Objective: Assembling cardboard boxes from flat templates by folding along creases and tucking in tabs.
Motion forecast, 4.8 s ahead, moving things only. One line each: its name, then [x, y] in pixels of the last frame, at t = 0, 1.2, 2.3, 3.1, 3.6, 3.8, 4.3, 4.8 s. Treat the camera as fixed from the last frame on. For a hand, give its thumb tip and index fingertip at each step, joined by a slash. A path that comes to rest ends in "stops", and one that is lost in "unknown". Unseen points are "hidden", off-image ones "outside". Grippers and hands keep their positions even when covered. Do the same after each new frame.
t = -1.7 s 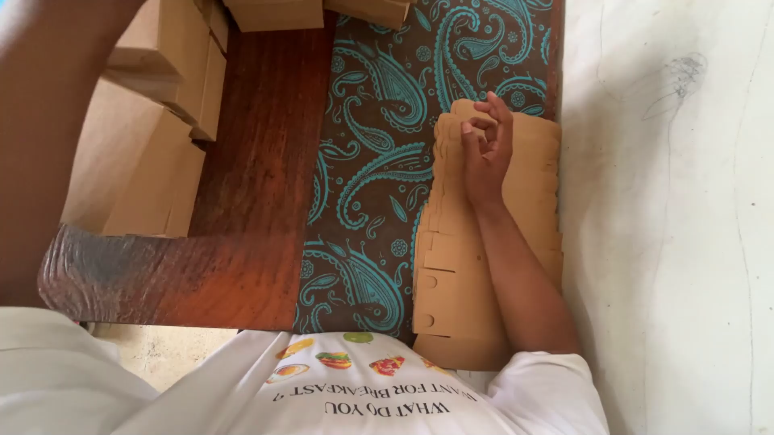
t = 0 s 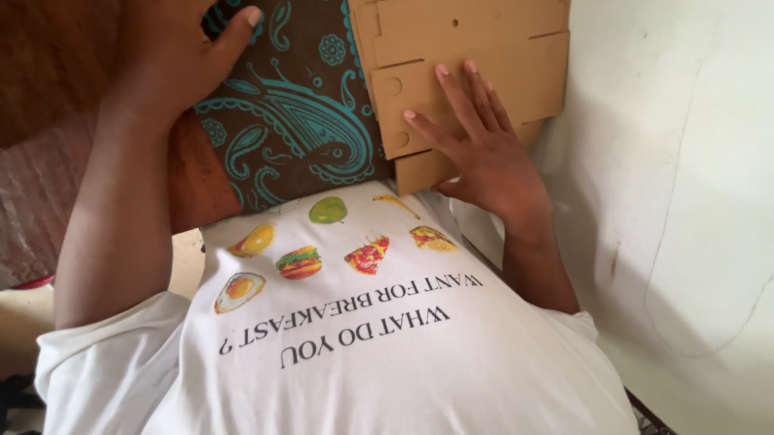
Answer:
flat brown cardboard box template: [462, 48] [490, 9] [477, 1] outside outside outside outside outside
left hand: [251, 12]/[217, 10] [241, 21]/outside [421, 195]/[413, 175] [403, 184]/[394, 158] [63, 85]/[126, 6] [203, 86]/[153, 27] [151, 92]/[90, 19] [184, 79]/outside
right hand: [437, 186]/[408, 117] [639, 93]/[650, 108] [495, 114]/[519, 123] outside [394, 91]/[395, 70] [371, 133]/[381, 116] [378, 124]/[371, 42] [412, 63]/outside

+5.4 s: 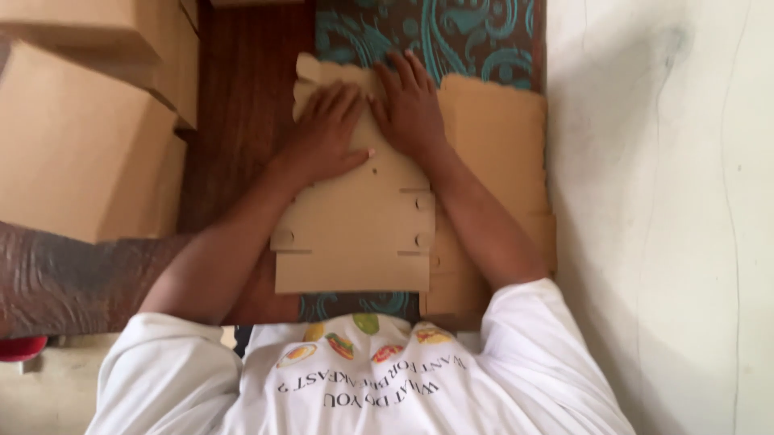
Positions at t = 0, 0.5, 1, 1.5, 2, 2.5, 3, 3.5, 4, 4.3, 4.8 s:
flat brown cardboard box template: [360, 179] [359, 180] [357, 178] [358, 180] [358, 179] [359, 181] [363, 176] [358, 185] [353, 193] stops
left hand: [371, 156]/[367, 100] [370, 144]/[366, 85] [369, 141]/[358, 90] [368, 142]/[354, 89] [364, 141]/[336, 91] [362, 190]/[363, 141] [378, 205]/[374, 154] [373, 221]/[357, 187] [378, 225]/[359, 202] stops
right hand: [375, 98]/[380, 63] [385, 95]/[380, 80] [375, 91]/[380, 104] [372, 112]/[357, 92] [398, 117]/[392, 90] [387, 118]/[383, 83] [395, 108]/[391, 114] [387, 194]/[382, 192] [337, 161]/[323, 142] [349, 157]/[336, 140] [418, 165]/[412, 143]

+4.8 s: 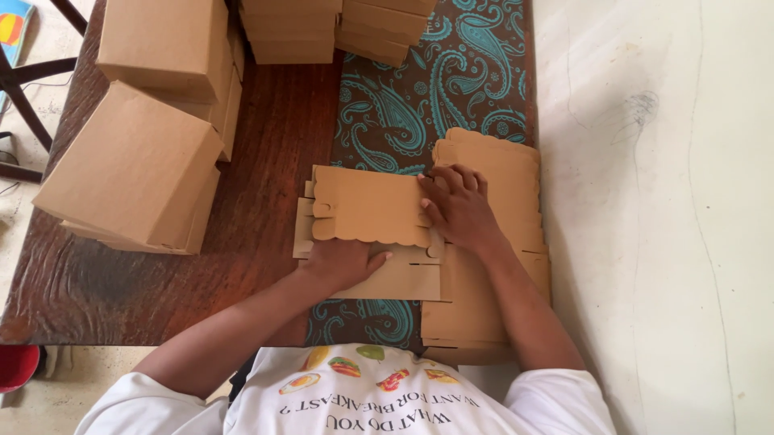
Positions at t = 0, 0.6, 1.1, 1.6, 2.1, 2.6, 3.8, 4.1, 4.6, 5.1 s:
flat brown cardboard box template: [369, 224] [375, 197] [374, 196] [373, 195] [372, 182] [373, 179] [375, 188] [376, 156] stops
left hand: [388, 251]/[368, 236] [368, 211]/[374, 189] [355, 207]/[364, 191] [352, 203]/[362, 190] [345, 232]/[343, 225] [342, 233]/[342, 223] [331, 170]/[349, 194] [311, 159]/[336, 153] [337, 177]/[315, 131] [340, 179]/[320, 134]
right hand: [427, 201]/[422, 182] [372, 308]/[360, 271] [373, 300]/[347, 265] [368, 291]/[348, 270] [356, 234]/[361, 221] [356, 258]/[367, 207] [418, 242]/[416, 236] [440, 155]/[452, 148] [333, 200]/[350, 131] [375, 206]/[405, 138]

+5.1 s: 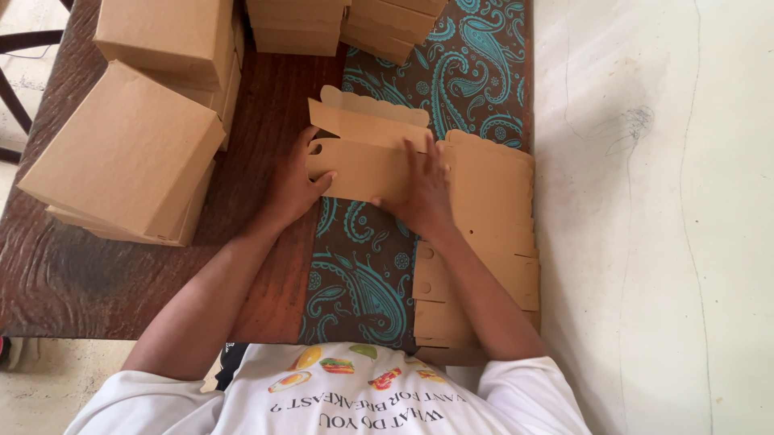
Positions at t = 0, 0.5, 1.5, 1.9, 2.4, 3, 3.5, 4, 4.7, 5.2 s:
flat brown cardboard box template: [373, 155] [375, 153] [374, 231] [373, 228] [375, 228] [379, 227] [378, 222] [371, 216] stops
left hand: [338, 176]/[319, 129] [332, 172]/[316, 136] [286, 280]/[321, 285] [299, 280]/[329, 272] [306, 281]/[328, 266] [350, 232]/[356, 201] [376, 187]/[369, 145] [368, 183]/[362, 127] [340, 143]/[346, 131] [353, 156]/[354, 133]
right hand: [372, 205]/[406, 138] [421, 201]/[462, 149] [430, 319]/[421, 307] [440, 290]/[439, 281] [419, 292]/[415, 282] [431, 194]/[431, 182] [419, 154]/[419, 127] [426, 148]/[430, 123] [410, 160]/[401, 138] [408, 157]/[402, 141]

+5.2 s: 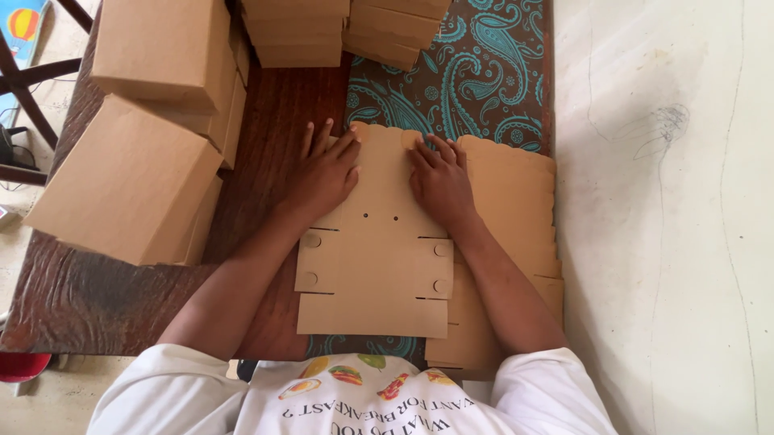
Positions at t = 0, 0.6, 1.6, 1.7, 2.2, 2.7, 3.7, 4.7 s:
flat brown cardboard box template: [380, 227] [380, 224] [376, 223] [379, 223] [383, 200] [387, 189] stops
left hand: [358, 168]/[359, 144] [353, 164]/[336, 126] [353, 175]/[354, 164] [353, 181]/[356, 165] [342, 167]/[344, 151] [333, 200]/[335, 159] [358, 201]/[371, 188] [298, 198]/[340, 186]
right hand: [415, 166]/[410, 150] [424, 162]/[435, 133] [407, 179]/[404, 163] [401, 188]/[402, 161] [437, 164]/[433, 154] [428, 175]/[443, 148] [419, 206]/[404, 186] [466, 199]/[437, 189]

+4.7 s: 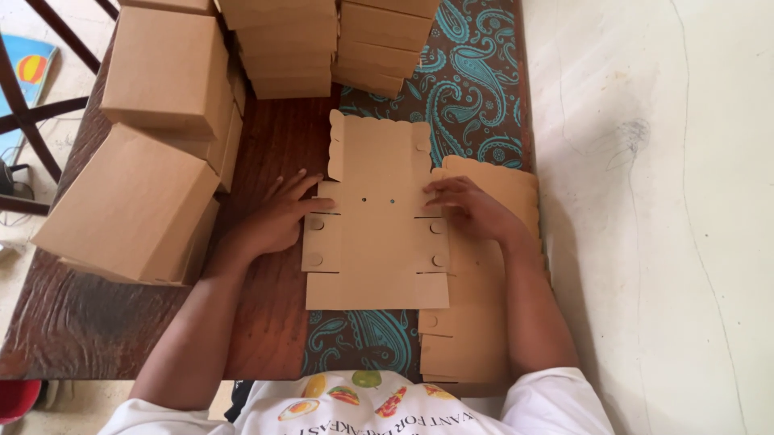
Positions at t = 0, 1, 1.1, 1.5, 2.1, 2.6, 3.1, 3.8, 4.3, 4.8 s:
flat brown cardboard box template: [379, 210] [381, 210] [381, 211] [382, 206] [383, 201] [370, 187] [383, 184] stops
left hand: [294, 219]/[334, 206] [360, 226]/[346, 203] [360, 226]/[347, 201] [365, 217]/[353, 198] [352, 217]/[349, 202] [338, 203]/[331, 194] [339, 210]/[329, 203] [334, 260]/[323, 242] [357, 271]/[360, 267] [359, 290]/[357, 256]
right hand: [455, 215]/[426, 206] [404, 223]/[418, 203] [408, 223]/[416, 206] [414, 210]/[410, 204] [409, 247]/[403, 226] [416, 222]/[420, 188] [431, 198]/[444, 160] [445, 262]/[453, 240] [419, 260]/[412, 260] [413, 286]/[402, 260]

